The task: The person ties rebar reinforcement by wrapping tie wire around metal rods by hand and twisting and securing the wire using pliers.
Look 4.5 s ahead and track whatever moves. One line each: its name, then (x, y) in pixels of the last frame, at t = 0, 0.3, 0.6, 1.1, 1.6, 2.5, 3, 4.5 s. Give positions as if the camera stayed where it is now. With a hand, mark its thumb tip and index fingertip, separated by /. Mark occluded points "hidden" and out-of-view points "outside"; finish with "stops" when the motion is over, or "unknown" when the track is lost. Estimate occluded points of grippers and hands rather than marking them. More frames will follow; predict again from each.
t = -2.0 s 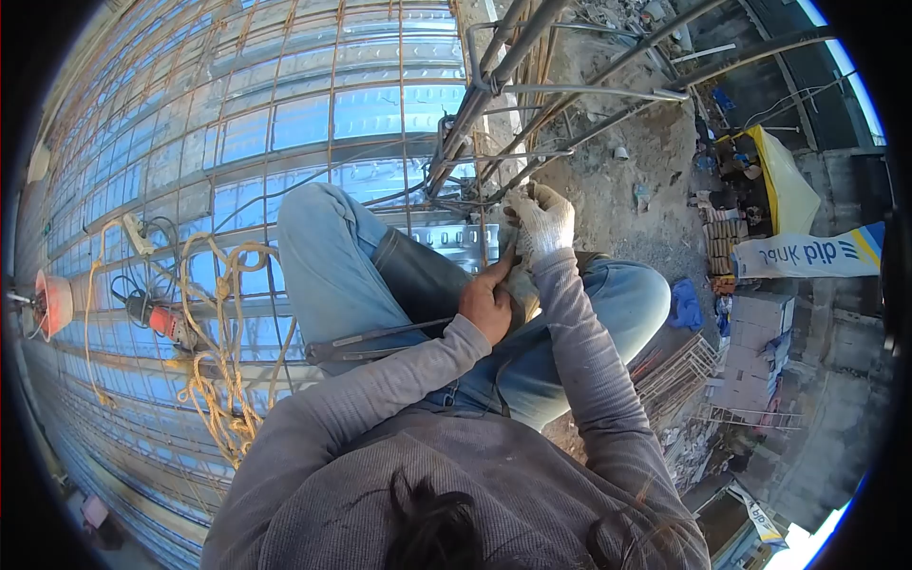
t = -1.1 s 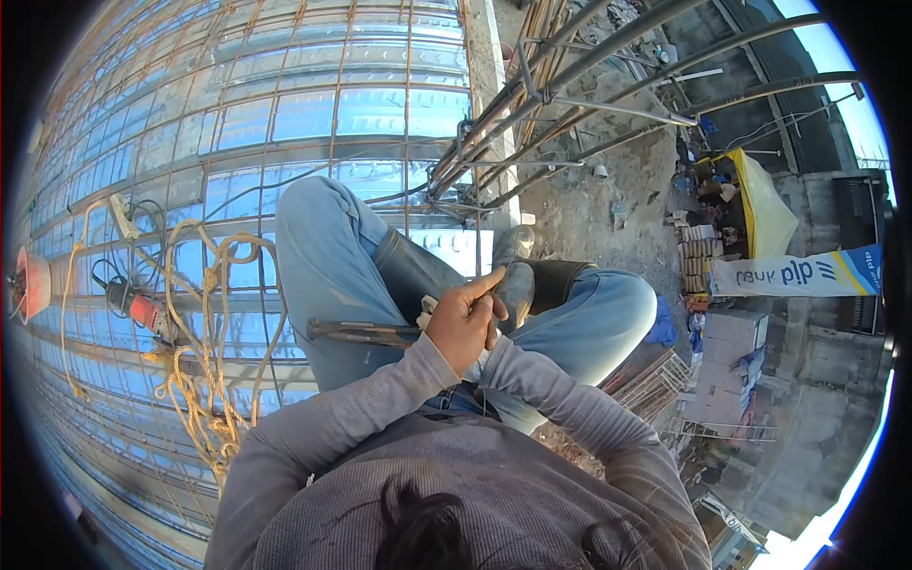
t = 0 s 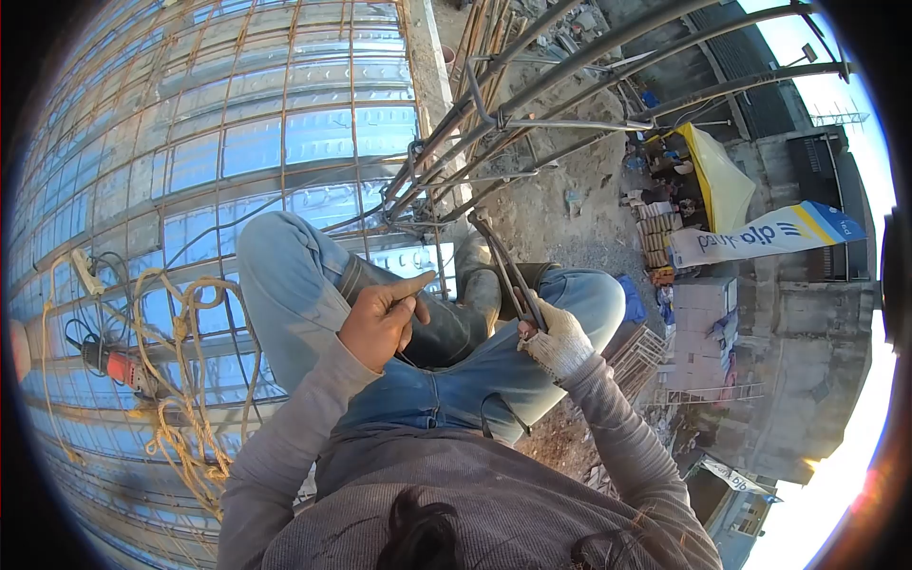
long-handled metal pliers: (506, 265) (505, 261) (502, 263) (501, 271) (500, 269) (475, 274) (514, 270) (487, 284)
left hand: (412, 302)/(432, 276) (414, 303)/(433, 277) (410, 304)/(430, 279) (441, 255)/(447, 234) (477, 233)/(488, 231) (482, 231)/(484, 236) (500, 212)/(502, 232) (494, 226)/(501, 244)
right hand: (522, 326)/(518, 291) (535, 319)/(536, 284) (524, 324)/(534, 290) (505, 329)/(521, 307) (502, 329)/(517, 302) (488, 325)/(494, 319) (539, 304)/(553, 288) (508, 321)/(472, 335)

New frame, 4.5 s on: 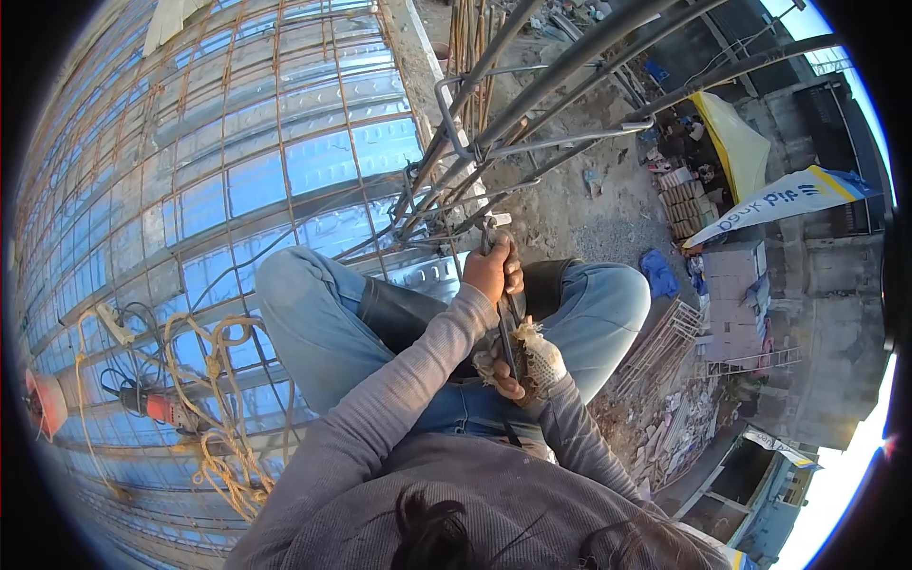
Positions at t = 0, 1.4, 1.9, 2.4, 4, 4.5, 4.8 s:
left hand: (505, 235)/(514, 253) (524, 251)/(514, 260) (513, 257)/(502, 270) (515, 253)/(512, 264) unknown
right hand: (529, 331)/(494, 349) (538, 316)/(509, 332) (514, 355)/(494, 359) (487, 340)/(496, 352) unknown

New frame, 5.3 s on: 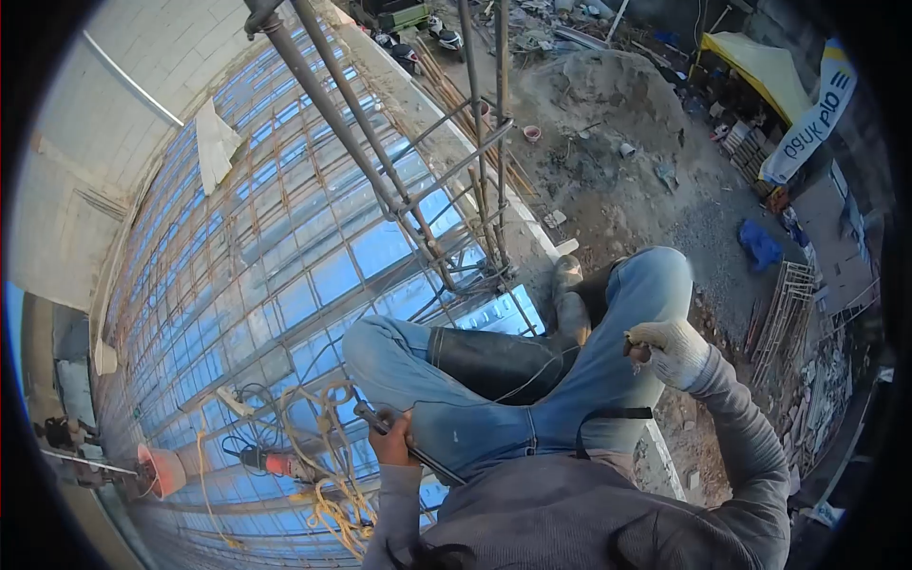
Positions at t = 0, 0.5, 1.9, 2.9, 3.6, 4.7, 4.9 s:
long-handled metal pliers: (406, 443) (379, 423) hidden hidden hidden hidden hidden
thin tie wire: (546, 368) (635, 279) hidden (501, 188) (505, 185) (487, 177) (485, 173)
left hand: (405, 420)/(388, 408) (377, 422)/(360, 385) (360, 511)/(295, 522) (461, 198)/(465, 194) (484, 199)/(479, 182) (473, 166)/(479, 176) (481, 159)/(474, 168)
right hand: (643, 349)/(633, 341) (710, 279)/(700, 263) unknown

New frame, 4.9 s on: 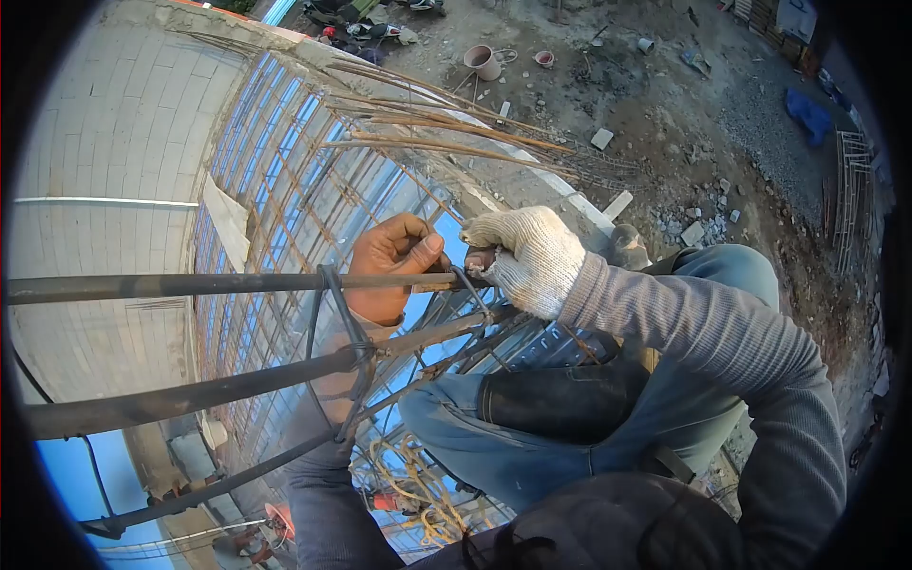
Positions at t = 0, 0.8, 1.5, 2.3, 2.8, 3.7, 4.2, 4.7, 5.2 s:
thin tie wire: (450, 256) (473, 262) (444, 250) (420, 273) (430, 265) (441, 274) (446, 260) (444, 266) (407, 250)
left hand: (437, 241)/(436, 248) (442, 261)/(439, 264) (438, 258)/(442, 255) (436, 318)/(430, 246) (458, 293)/(426, 225) (451, 306)/(457, 261) (450, 301)/(443, 265) (454, 289)/(445, 262) (449, 283)/(442, 256)
right hand: (481, 266)/(473, 246) (478, 228)/(479, 229) (442, 240)/(449, 234) (432, 283)/(419, 261) (484, 295)/(444, 273) (486, 272)/(450, 261) (468, 249)/(447, 242) (499, 279)/(500, 262) (438, 240)/(411, 222)

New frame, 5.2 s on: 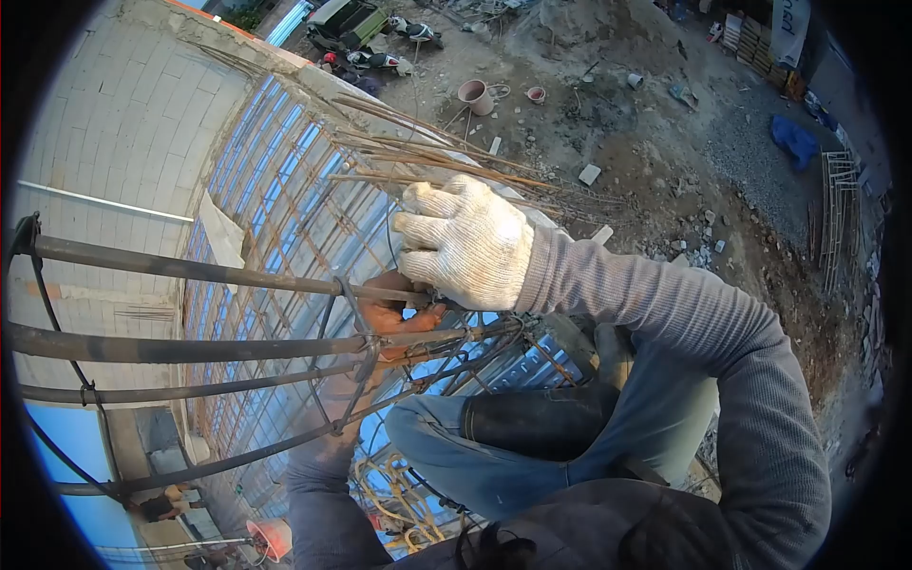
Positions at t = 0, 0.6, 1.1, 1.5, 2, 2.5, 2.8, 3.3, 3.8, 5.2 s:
long-handled metal pliers: (429, 522) (429, 522) (429, 522) (429, 522) (429, 522) (386, 537) hidden hidden hidden hidden
left hand: (437, 305)/(432, 281) (437, 311)/(414, 256) (439, 252)/(418, 224) (443, 262)/(423, 233) (448, 318)/(442, 277) (412, 317)/(405, 300) (418, 325)/(410, 306) (439, 316)/(431, 278) (438, 336)/(425, 288) (432, 332)/(432, 306)
right hand: (430, 266)/(409, 250) (437, 279)/(417, 284) (451, 241)/(444, 244) (396, 269)/(401, 271) (494, 518)/(478, 506) (427, 525)/(408, 518) (445, 547)/(423, 539) (517, 537)/(468, 534) (578, 526)/(543, 516) (638, 527)/(609, 519)

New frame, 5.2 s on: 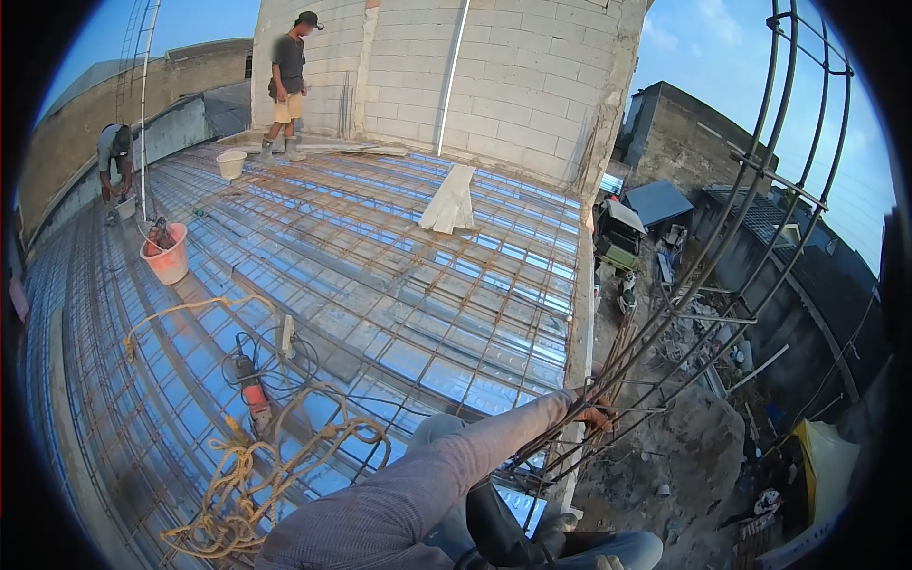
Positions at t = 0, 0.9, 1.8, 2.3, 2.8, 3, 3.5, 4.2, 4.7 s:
long-handled metal pliers: hidden (553, 561) (682, 472) (660, 422) (660, 411) (665, 409) (658, 409) (654, 421) (684, 421)
thin tie wire: hidden hidden (607, 427) (610, 425) (633, 422) (655, 418) (629, 421) (591, 428) (605, 426)
left hand: (611, 429)/(611, 424) (611, 424)/(611, 420) (607, 431)/(615, 405) (613, 430)/(615, 383) (612, 428)/(612, 382) (611, 428)/(611, 382) (612, 428)/(610, 383) (614, 431)/(618, 405) (655, 445)/(654, 424)
right hand: outside (537, 561)/(523, 544) (671, 496)/(674, 476) (648, 425)/(656, 409) (654, 405)/(661, 388) (659, 406)/(676, 382) (649, 396)/(653, 386) (627, 437)/(630, 434) (635, 463)/(636, 466)

